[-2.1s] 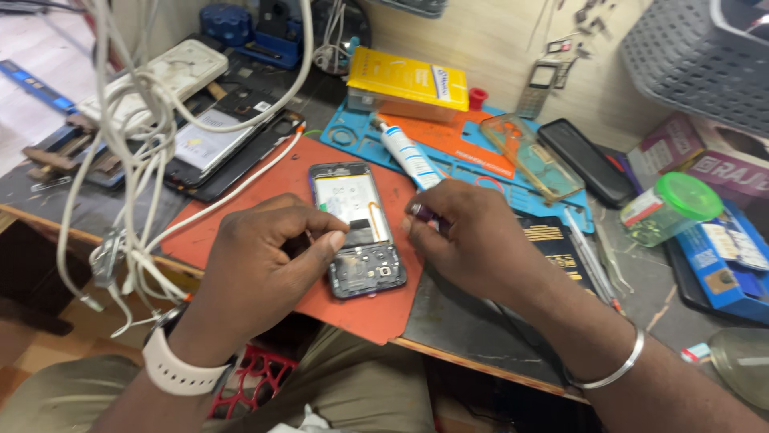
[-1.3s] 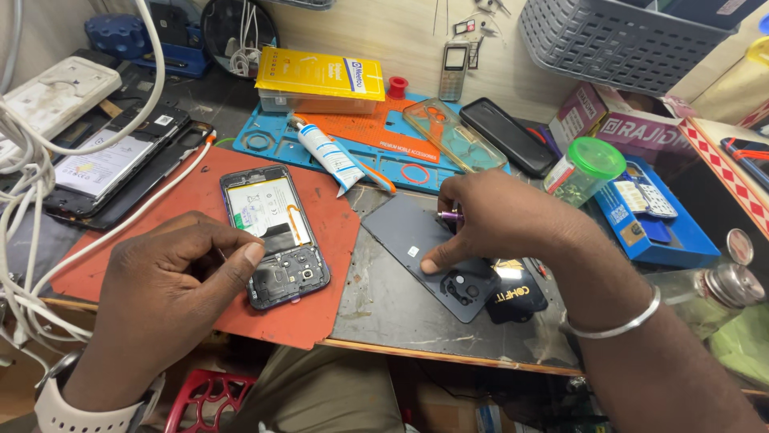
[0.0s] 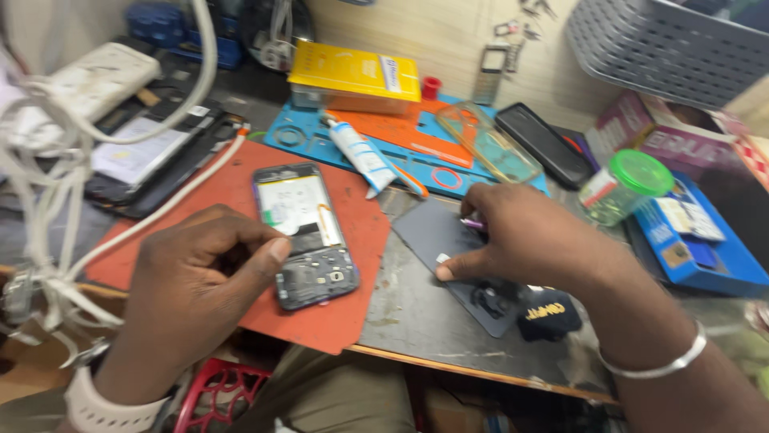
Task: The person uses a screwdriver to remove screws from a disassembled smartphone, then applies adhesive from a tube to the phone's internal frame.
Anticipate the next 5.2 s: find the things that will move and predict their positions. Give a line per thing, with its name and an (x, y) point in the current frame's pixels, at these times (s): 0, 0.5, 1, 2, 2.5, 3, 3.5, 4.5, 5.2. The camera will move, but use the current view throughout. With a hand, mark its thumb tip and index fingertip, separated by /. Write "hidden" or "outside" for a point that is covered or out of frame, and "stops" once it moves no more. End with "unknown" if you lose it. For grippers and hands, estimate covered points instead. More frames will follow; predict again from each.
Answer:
white T-7000 glue tube: (359, 154) (359, 154) (359, 154) (353, 141) (360, 119) (298, 135) (308, 135) (317, 137) (333, 136)
purple screwdriver: (475, 224) (490, 208) (488, 206) (442, 218) (407, 227) stops
grey phone back cover: (459, 265) (477, 271) (450, 288) stops
left hand: (281, 249)/(274, 245) (219, 216)/(248, 225) (204, 206)/(244, 219) (203, 202)/(243, 218) (222, 211)/(245, 229) (215, 208)/(247, 224) stops
right hand: (437, 275)/(470, 212) (464, 227)/(496, 237) (488, 227)/(480, 199) (383, 180)/(385, 175) (390, 129)/(397, 100) (324, 119)/(327, 105) (332, 120)/(341, 108) (341, 120)/(350, 105) (356, 119)/(365, 102)

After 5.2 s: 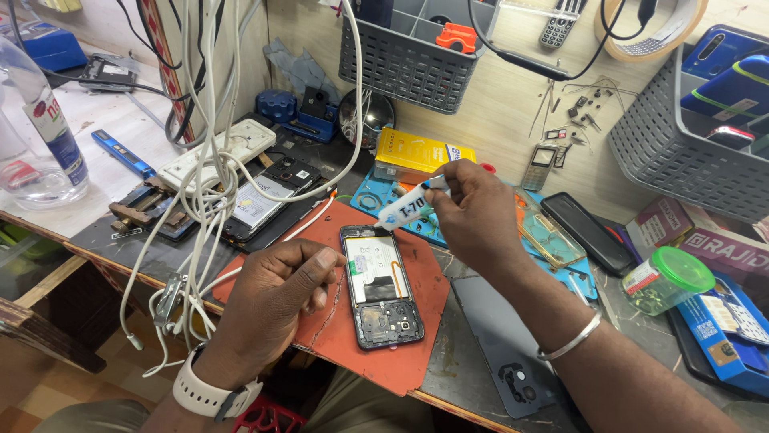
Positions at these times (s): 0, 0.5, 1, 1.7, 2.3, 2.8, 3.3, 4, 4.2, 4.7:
white T-7000 glue tube: (411, 204) (403, 201) (427, 201) (432, 227) (443, 271) (452, 295) (458, 314) (464, 247) (404, 216) (379, 226)
left hand: (322, 256)/(341, 269) (323, 257)/(339, 272) (322, 258)/(339, 269) (322, 257)/(339, 268) (324, 256)/(337, 266) (328, 257)/(341, 267) (331, 258)/(339, 271) (305, 239)/(329, 256) (293, 234)/(323, 256) (299, 241)/(327, 260)
right hand: (431, 193)/(439, 180) (422, 189)/(427, 175) (445, 192)/(451, 178) (451, 213)/(454, 199) (472, 260)/(470, 244) (484, 287)/(481, 270) (497, 311)/(493, 295) (499, 254)/(506, 236) (427, 217)/(426, 206) (402, 227)/(401, 214)

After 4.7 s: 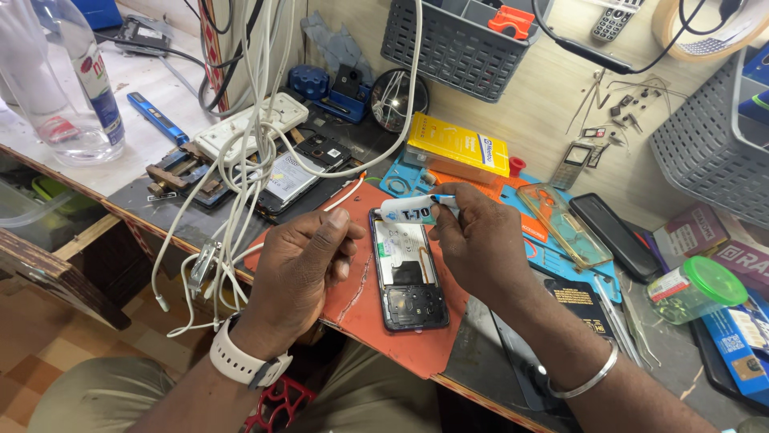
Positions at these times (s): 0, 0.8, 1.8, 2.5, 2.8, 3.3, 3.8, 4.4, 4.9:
white T-7000 glue tube: (412, 210) (416, 240) (435, 313) (458, 326) (478, 318) (493, 316) (507, 316) (508, 279) (441, 204)
right hand: (436, 212)/(435, 200) (445, 239)/(442, 227) (471, 314)/(465, 297) (494, 328)/(491, 307) (515, 321)/(510, 305) (526, 318)/(525, 304) (539, 315)/(538, 303) (540, 283)/(536, 270) (464, 198)/(474, 203)

